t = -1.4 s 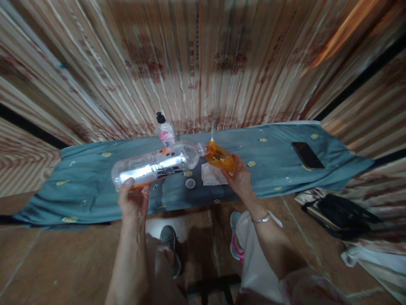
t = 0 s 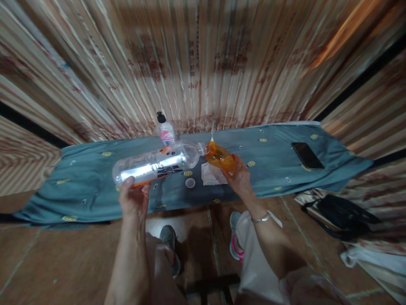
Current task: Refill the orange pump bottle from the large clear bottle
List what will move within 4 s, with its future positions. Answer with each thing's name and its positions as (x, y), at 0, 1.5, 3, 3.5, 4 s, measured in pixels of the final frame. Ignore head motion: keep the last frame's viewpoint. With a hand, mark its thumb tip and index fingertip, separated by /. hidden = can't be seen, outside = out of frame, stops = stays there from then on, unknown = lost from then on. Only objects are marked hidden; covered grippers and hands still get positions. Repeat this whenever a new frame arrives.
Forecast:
large clear bottle with silver and orange label: (158, 164) hidden (183, 156) (182, 161) (176, 164)
orange pump bottle: (221, 157) (223, 152) (227, 151) (226, 152) (224, 155)

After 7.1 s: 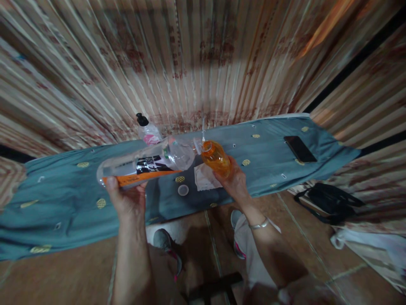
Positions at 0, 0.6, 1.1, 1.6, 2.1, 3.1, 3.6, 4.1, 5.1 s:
large clear bottle with silver and orange label: (148, 164) (143, 165) (145, 165) (141, 167) (139, 167) (136, 168) (135, 168) stops
left hand: (114, 174)/(125, 166) (109, 176)/(123, 169) (111, 176)/(124, 171) (105, 179)/(118, 169) (104, 179)/(117, 170) (100, 181)/(113, 173) (102, 181)/(112, 174) (99, 182)/(114, 173) (100, 181)/(112, 170)

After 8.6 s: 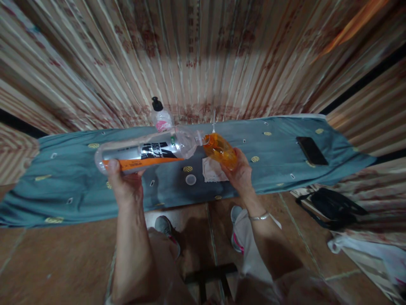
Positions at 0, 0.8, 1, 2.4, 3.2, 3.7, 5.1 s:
left hand: (117, 160)/(127, 149) (117, 159)/(126, 148) (116, 159)/(125, 147) (115, 159)/(126, 151) (114, 160)/(127, 152) (115, 159)/(124, 152) (114, 159)/(124, 157)

